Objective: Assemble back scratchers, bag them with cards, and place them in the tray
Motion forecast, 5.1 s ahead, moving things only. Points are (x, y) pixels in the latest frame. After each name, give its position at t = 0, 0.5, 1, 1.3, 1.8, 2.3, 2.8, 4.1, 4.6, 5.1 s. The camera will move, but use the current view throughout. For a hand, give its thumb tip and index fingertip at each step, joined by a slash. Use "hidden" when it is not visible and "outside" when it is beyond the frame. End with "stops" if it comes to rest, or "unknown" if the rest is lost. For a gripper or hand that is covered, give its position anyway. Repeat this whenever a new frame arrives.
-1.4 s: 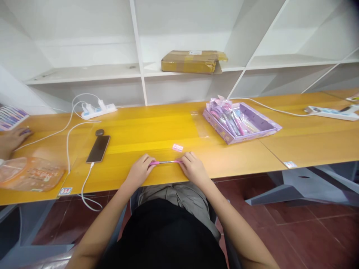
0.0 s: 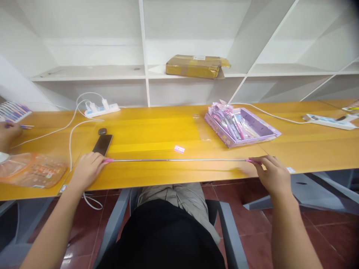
pink telescopic back scratcher: (182, 160) (201, 165) (193, 161) (191, 162) (192, 164) (180, 157) (167, 158) (160, 139) (166, 137) (184, 135)
clear plastic bag: (202, 128) (202, 128) (202, 128) (202, 128) (202, 128) (202, 128) (202, 128) (188, 115) (160, 135) (143, 130)
left hand: (110, 161)/(105, 163) (111, 159)/(112, 157) (118, 159)/(121, 159) (117, 158)/(120, 158) (116, 169)/(118, 167) (147, 165)/(144, 163) (159, 162)/(158, 161) (166, 139)/(167, 134) (174, 149)/(169, 150) (157, 132)/(156, 136)
right hand: (252, 160)/(251, 161) (263, 163)/(263, 166) (255, 164)/(257, 167) (252, 165)/(252, 166) (260, 161)/(258, 163) (213, 153)/(210, 155) (176, 156)/(172, 158) (187, 127)/(193, 126) (168, 137)/(170, 138) (180, 130)/(177, 132)

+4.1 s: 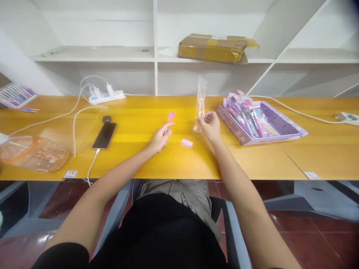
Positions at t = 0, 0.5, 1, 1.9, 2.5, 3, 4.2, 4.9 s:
pink telescopic back scratcher: (166, 131) (173, 128) (194, 128) (185, 138) (188, 136) (185, 139) (185, 139) (182, 139)
clear plastic bag: (201, 105) (168, 125) (149, 120) (140, 118) (140, 113) (146, 117) (150, 121) (149, 112)
left hand: (173, 131)/(175, 126) (181, 142)/(176, 143) (164, 122)/(163, 127) (163, 120)/(165, 126) (167, 124)/(167, 126) (166, 123)/(166, 126) (167, 123)/(170, 129) (171, 129)/(173, 132)
right hand: (197, 119)/(204, 118) (176, 129)/(177, 130) (191, 122)/(186, 124) (180, 133)/(177, 134) (185, 130)/(179, 130) (180, 134)/(176, 134) (180, 136)/(175, 133) (177, 134)/(174, 131)

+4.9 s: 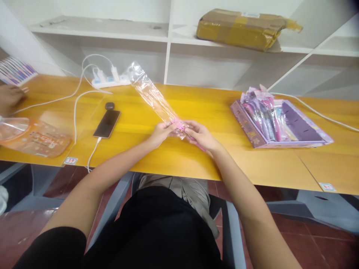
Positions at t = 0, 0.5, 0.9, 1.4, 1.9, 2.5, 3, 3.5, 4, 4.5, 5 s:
pink telescopic back scratcher: (189, 134) (176, 113) (173, 118) (163, 119) (156, 109) (163, 116) (171, 115) (170, 115) (174, 116) (181, 141) (171, 147)
clear plastic bag: (156, 101) (134, 100) (143, 104) (156, 113) (156, 108) (163, 115) (168, 111) (167, 111) (173, 113) (182, 135) (172, 146)
left hand: (179, 122)/(180, 126) (152, 100)/(156, 104) (162, 107)/(166, 111) (184, 131)/(185, 136) (179, 124)/(178, 127) (176, 121)/(174, 119) (184, 130)/(182, 131) (185, 136)/(183, 134) (185, 133)/(181, 137) (183, 131)/(180, 133) (173, 121)/(170, 121)
right hand: (185, 129)/(181, 124) (200, 121)/(194, 118) (192, 130)/(191, 125) (184, 139)/(184, 132) (190, 123)/(186, 120) (183, 134)/(184, 135) (181, 131)/(183, 131) (182, 131)/(184, 129) (183, 132)/(187, 132) (181, 138)/(181, 138) (193, 136)/(199, 130)

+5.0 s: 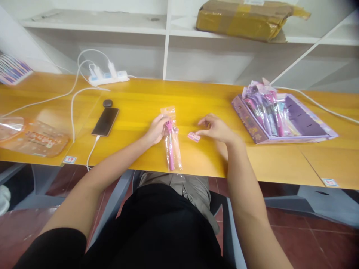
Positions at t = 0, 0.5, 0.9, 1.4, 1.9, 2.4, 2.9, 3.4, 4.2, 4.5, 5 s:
pink telescopic back scratcher: (171, 144) (169, 150) (163, 153) stops
clear plastic bag: (172, 143) (170, 153) (163, 155) stops
small pink card: (194, 136) (193, 134) (182, 125) (190, 117) (191, 116) (190, 117) (188, 118) (185, 121) (184, 123) stops
left hand: (173, 118)/(169, 118) (180, 132)/(174, 117) (180, 137)/(182, 123) (181, 140)/(184, 122) (183, 140)/(186, 122) (183, 141)/(188, 122) (183, 141)/(188, 122) (183, 139)/(188, 121) (177, 138)/(188, 117) (178, 138)/(188, 118) (179, 137)/(186, 120)
right hand: (193, 133)/(199, 126) (190, 135)/(197, 131) (183, 127)/(184, 129) (188, 120)/(193, 117) (191, 117)/(190, 118) (192, 118)/(187, 116) (189, 121)/(191, 116) (190, 119)/(189, 120) (189, 120)/(190, 117) stops

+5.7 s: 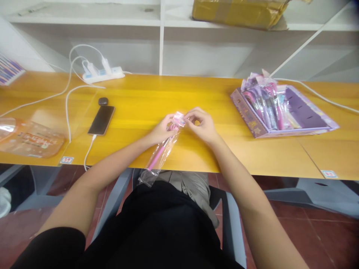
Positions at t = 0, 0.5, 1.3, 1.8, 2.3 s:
pink telescopic back scratcher: (162, 147) (161, 148) (161, 152) (162, 145) (171, 130)
clear plastic bag: (163, 149) (163, 149) (162, 152) (164, 143) (172, 129)
small pink card: (179, 119) (182, 121) (183, 127) (180, 116) (158, 108)
left hand: (178, 131)/(179, 117) (180, 134)/(183, 117) (181, 138)/(187, 121) (181, 129)/(181, 113) (167, 113)/(151, 108)
right hand: (183, 121)/(184, 121) (189, 115)/(183, 113) (180, 121)/(184, 121) (182, 119)/(187, 119) (174, 139)/(174, 133)

